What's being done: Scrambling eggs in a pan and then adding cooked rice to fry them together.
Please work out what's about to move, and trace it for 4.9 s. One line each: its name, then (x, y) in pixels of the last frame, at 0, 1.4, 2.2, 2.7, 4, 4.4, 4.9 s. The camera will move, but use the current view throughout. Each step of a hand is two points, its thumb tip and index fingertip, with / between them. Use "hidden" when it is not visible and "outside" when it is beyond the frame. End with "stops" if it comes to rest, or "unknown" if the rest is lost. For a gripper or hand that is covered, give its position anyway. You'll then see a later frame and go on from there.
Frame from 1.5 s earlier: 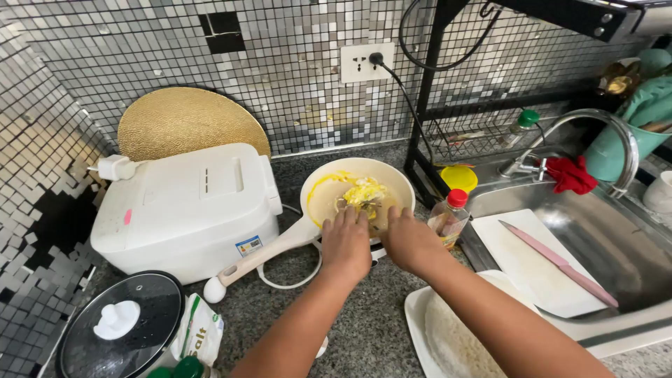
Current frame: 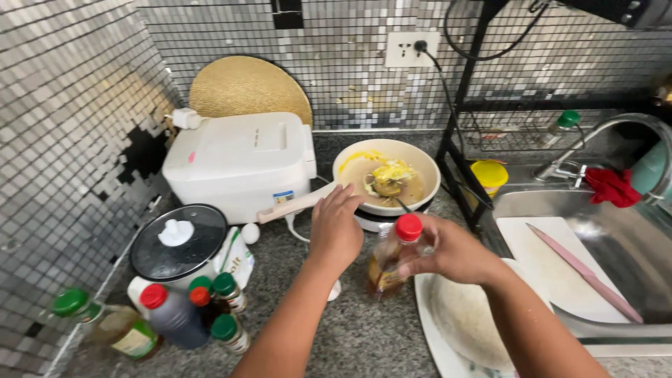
red-capped clear bottle of amber oil: (393, 259) (258, 278) stops
gold spoon with dark handle: (392, 192) (392, 192) (392, 192) (395, 184) (389, 151) (390, 166) (377, 165)
scrambled eggs: (391, 172) (391, 172) (391, 172) (395, 172) (375, 192) (375, 194) (386, 190)
left hand: (350, 221)/(361, 200) (248, 239)/(253, 210) (369, 200)/(374, 161) (359, 197)/(344, 172) (328, 198)/(330, 186) (329, 200)/(329, 183) (337, 204)/(329, 179)
right hand: (402, 274)/(390, 237) (289, 282)/(296, 230) (405, 209)/(407, 182) (418, 198)/(418, 195) (427, 151)/(416, 146) (426, 166)/(424, 168) (398, 175)/(408, 178)

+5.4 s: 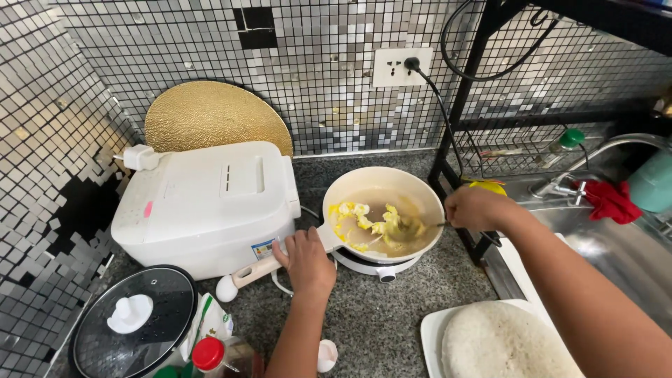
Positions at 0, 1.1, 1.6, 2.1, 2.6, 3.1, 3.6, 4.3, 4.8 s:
gold spoon with dark handle: (415, 228) (364, 222) (372, 201) (374, 222) (391, 211) (392, 213) (403, 198) (406, 219) (372, 214)
scrambled eggs: (378, 222) (356, 220) (350, 225) (356, 235) (378, 226) (388, 211) (384, 231) (379, 223) (371, 222)
right hand: (455, 220)/(452, 220) (397, 228)/(393, 229) (413, 208)/(408, 201) (404, 221)/(398, 215) (423, 214)/(422, 212) (420, 216)/(414, 214) (431, 216)/(423, 209) (443, 210)/(437, 210) (398, 237)/(399, 226)

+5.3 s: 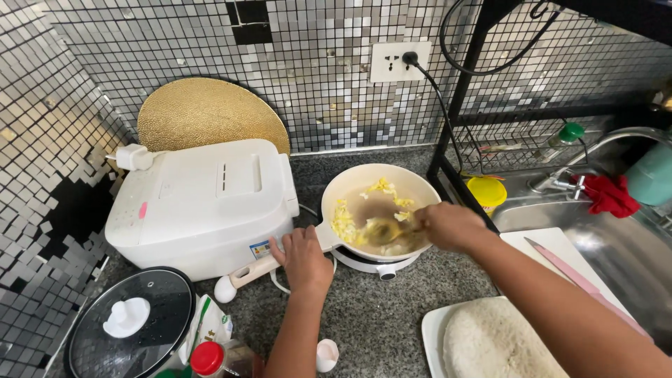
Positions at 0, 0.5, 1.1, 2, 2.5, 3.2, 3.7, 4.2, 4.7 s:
gold spoon with dark handle: (391, 231) (389, 221) (393, 195) (381, 193) (414, 192) (369, 229) (368, 221) stops
scrambled eggs: (362, 217) (366, 213) (354, 223) (354, 221) (360, 226) (356, 231) (360, 229) (365, 226) (363, 223)
right hand: (423, 232)/(419, 230) (424, 230)/(413, 219) (414, 211)/(406, 198) (408, 203)/(400, 197) (435, 204)/(435, 204) (392, 234)/(399, 229) (393, 229)/(395, 223) (393, 237)/(398, 222) (394, 228)/(390, 220)

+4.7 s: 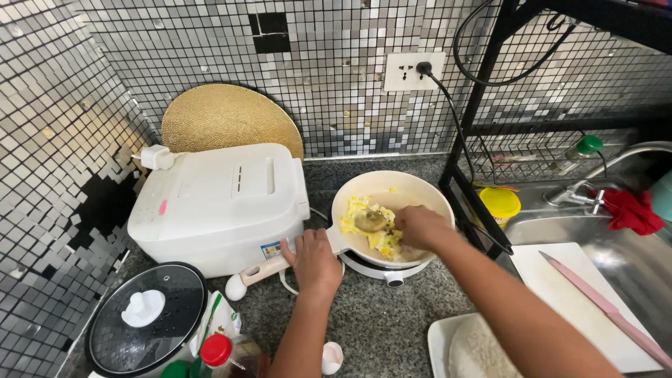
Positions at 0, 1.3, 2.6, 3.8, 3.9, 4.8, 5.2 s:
gold spoon with dark handle: (376, 222) (375, 205) (431, 216) (408, 226) (416, 214) (416, 240) (399, 229)
left hand: (325, 256)/(322, 234) (328, 260)/(323, 238) (330, 263)/(320, 232) (350, 308)/(337, 274) (354, 320)/(337, 279) (343, 323)/(334, 298) (334, 356)/(331, 326)
right hand: (403, 234)/(400, 226) (403, 214)/(397, 213) (456, 222)/(457, 223) (445, 234)/(435, 223) (444, 227)/(440, 219) (447, 255)/(451, 259) (440, 261)/(442, 237)

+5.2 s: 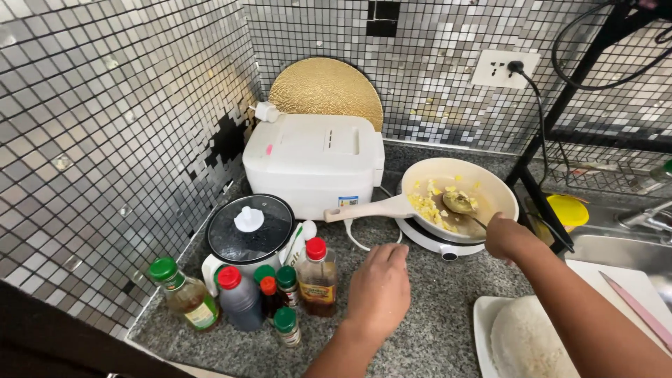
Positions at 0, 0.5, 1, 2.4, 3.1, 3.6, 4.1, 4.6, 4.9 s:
gold spoon with dark handle: (464, 207) (457, 205) (444, 183) (448, 183) (468, 193) (477, 194) (480, 181) (499, 185) (503, 184)
white and green salt pouch: (295, 243) (298, 252) (302, 261) (390, 215) (411, 223) (432, 237) (457, 248) (461, 237) (465, 229)
scrambled eggs: (435, 204) (432, 205) (456, 197) (431, 198) (438, 189) (471, 166) (543, 138) stops
left hand: (403, 268)/(403, 248) (283, 208)/(277, 198) (297, 227)/(295, 222) (370, 187)/(374, 181) (384, 203)/(392, 194) (417, 223)/(423, 216) (457, 234)/(456, 227) (475, 213)/(470, 208) (471, 188)/(466, 180)
right hand: (499, 240)/(505, 222) (491, 238)/(501, 218) (419, 209)/(420, 204) (450, 213)/(454, 208) (476, 218)/(481, 215) (486, 210)/(500, 195) (493, 206)/(495, 219) (494, 246)/(481, 224) (477, 250)/(477, 223)

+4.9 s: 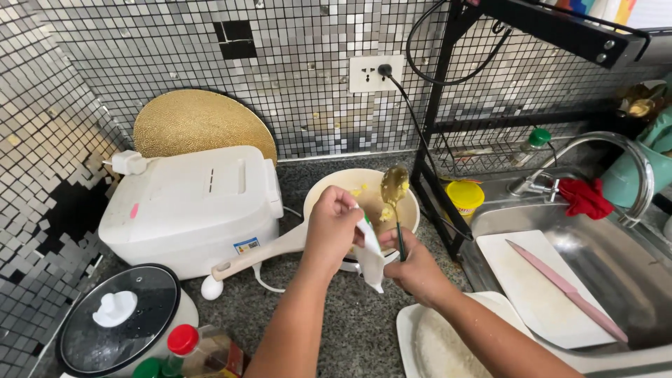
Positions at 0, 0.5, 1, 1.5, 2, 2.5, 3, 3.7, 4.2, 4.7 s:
gold spoon with dark handle: (396, 195) (395, 185) (395, 177) (374, 183) (374, 216) (375, 214) (375, 213) (376, 197) (358, 199) (331, 203)
white and green salt pouch: (369, 255) (368, 222) (359, 205) (305, 222) (304, 207) (304, 210) (304, 201) (313, 234) (334, 290) (321, 299)
scrambled eggs: (360, 194) (360, 194) (360, 194) (360, 194) (328, 225) (331, 226) (331, 227) (336, 251) stops
left hand: (362, 213)/(355, 205) (341, 189)/(340, 183) (373, 262)/(358, 215) (319, 246)/(303, 226) (307, 220)/(299, 211) (305, 225)/(296, 214) (308, 216)/(298, 207) (316, 261)/(307, 223) (318, 306)/(325, 265) (310, 287)/(304, 275)
right hand: (386, 272)/(382, 240) (366, 243)/(369, 225) (372, 233)/(376, 230) (390, 219)/(389, 223) (412, 234)/(408, 227) (409, 232)/(411, 225) (407, 231)/(411, 227) (385, 232)/(385, 239) (357, 263)/(363, 261) (332, 273)/(333, 275)

